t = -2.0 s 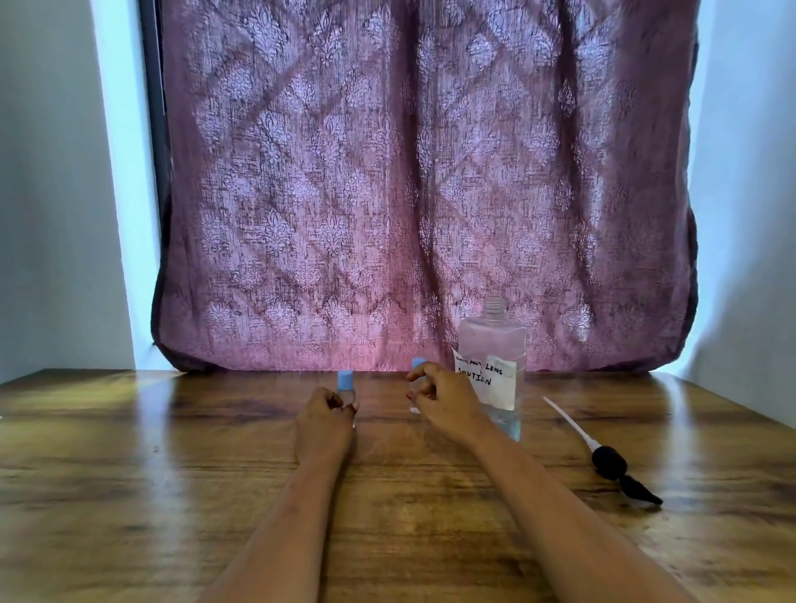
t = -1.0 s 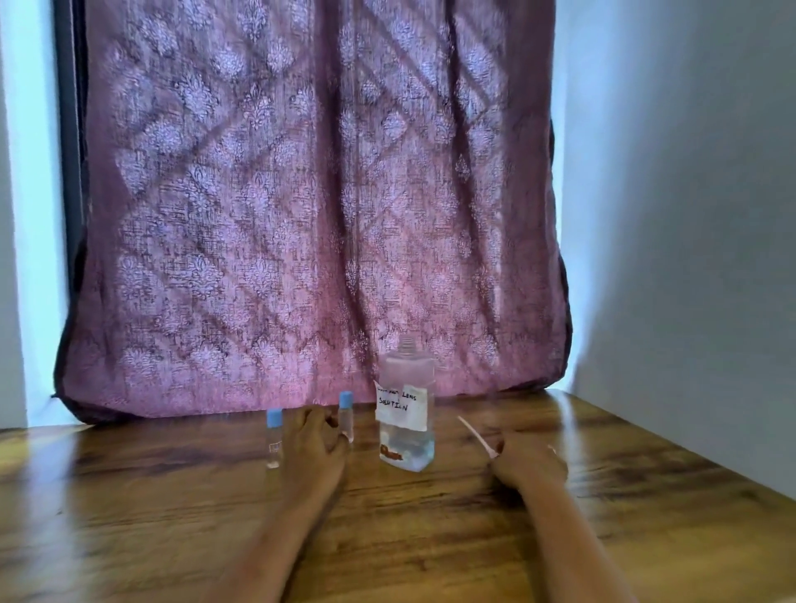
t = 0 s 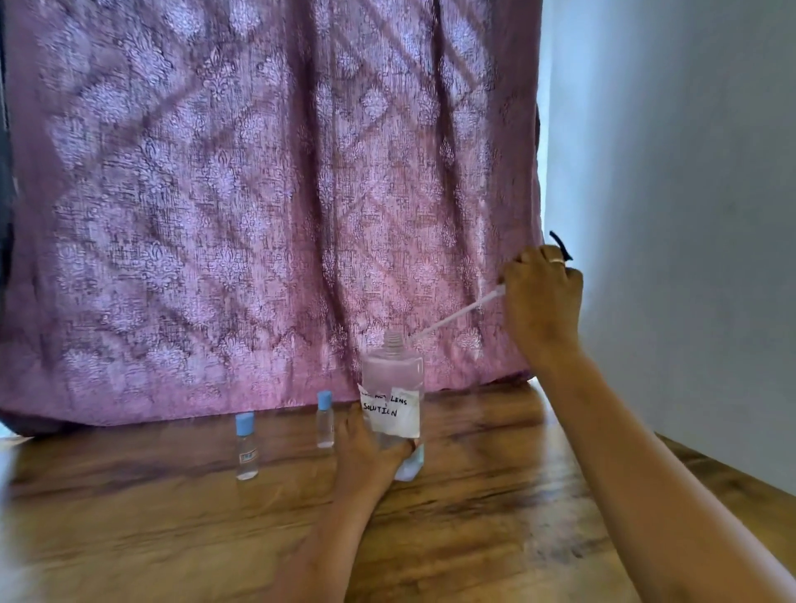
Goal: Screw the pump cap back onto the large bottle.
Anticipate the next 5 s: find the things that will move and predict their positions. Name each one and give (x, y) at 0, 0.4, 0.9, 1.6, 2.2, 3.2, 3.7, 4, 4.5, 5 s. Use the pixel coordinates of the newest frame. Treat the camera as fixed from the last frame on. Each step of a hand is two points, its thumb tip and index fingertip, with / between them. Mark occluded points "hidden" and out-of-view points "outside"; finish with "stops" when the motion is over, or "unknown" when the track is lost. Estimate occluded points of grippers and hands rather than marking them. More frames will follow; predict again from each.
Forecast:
black pump cap with white tube: (529, 276) (500, 218) (446, 214) (394, 311) (395, 326) (390, 332) stops
left hand: (417, 436)/(373, 408) (430, 441)/(360, 399) (421, 446)/(354, 398) (426, 444)/(373, 401) (424, 451)/(370, 398) (428, 450)/(370, 399) (425, 456)/(373, 402) (429, 453)/(367, 400) (426, 458)/(372, 403) (428, 456)/(374, 403)
right hand: (515, 288)/(513, 283) (492, 231)/(485, 224) (438, 236)/(428, 232) (395, 318)/(383, 271) (365, 327)/(393, 317) (368, 342)/(391, 322) (378, 336)/(393, 324) (372, 335)/(395, 325) (375, 336)/(405, 320) (368, 349)/(389, 324)

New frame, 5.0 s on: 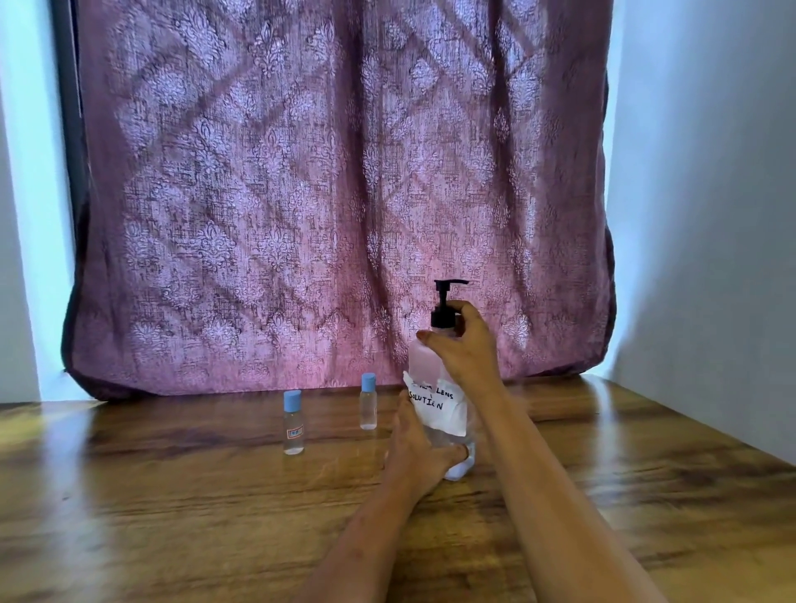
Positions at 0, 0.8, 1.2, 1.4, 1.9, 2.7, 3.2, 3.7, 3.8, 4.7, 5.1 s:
right hand: (415, 331)/(437, 306) (417, 331)/(441, 311) (425, 320)/(437, 309) (431, 319)/(438, 306) (434, 319)/(444, 308) (436, 324)/(449, 310) (439, 321)/(442, 312) (431, 327)/(439, 309) stops

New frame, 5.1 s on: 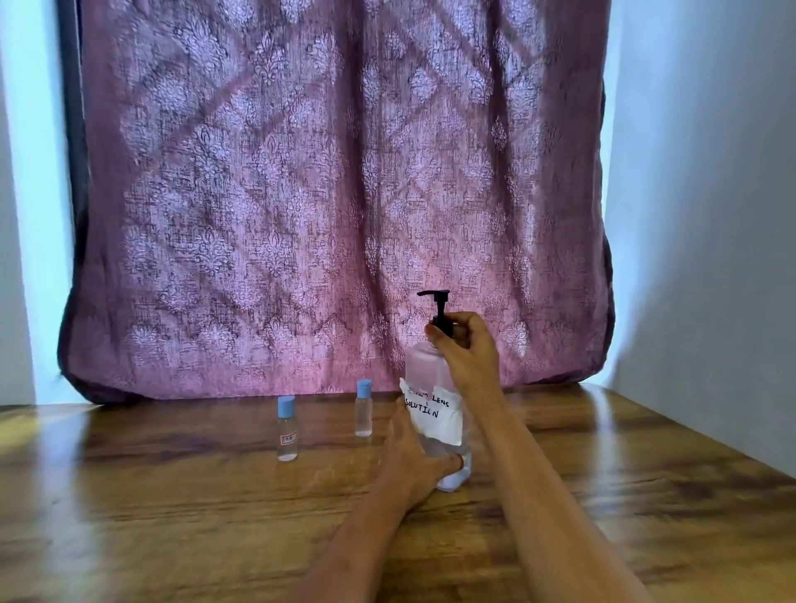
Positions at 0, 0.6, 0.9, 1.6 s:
black pump cap with white tube: (442, 323) (442, 324) (442, 323) (486, 331)
large clear bottle with handwritten label: (434, 413) (435, 413) (437, 413) (482, 427)
left hand: (472, 458)/(415, 394) (472, 457)/(417, 395) (471, 454)/(420, 399) (488, 484)/(463, 430)
right hand: (427, 330)/(442, 318) (426, 328)/(445, 317) (415, 353)/(444, 316) (465, 441)/(493, 410)

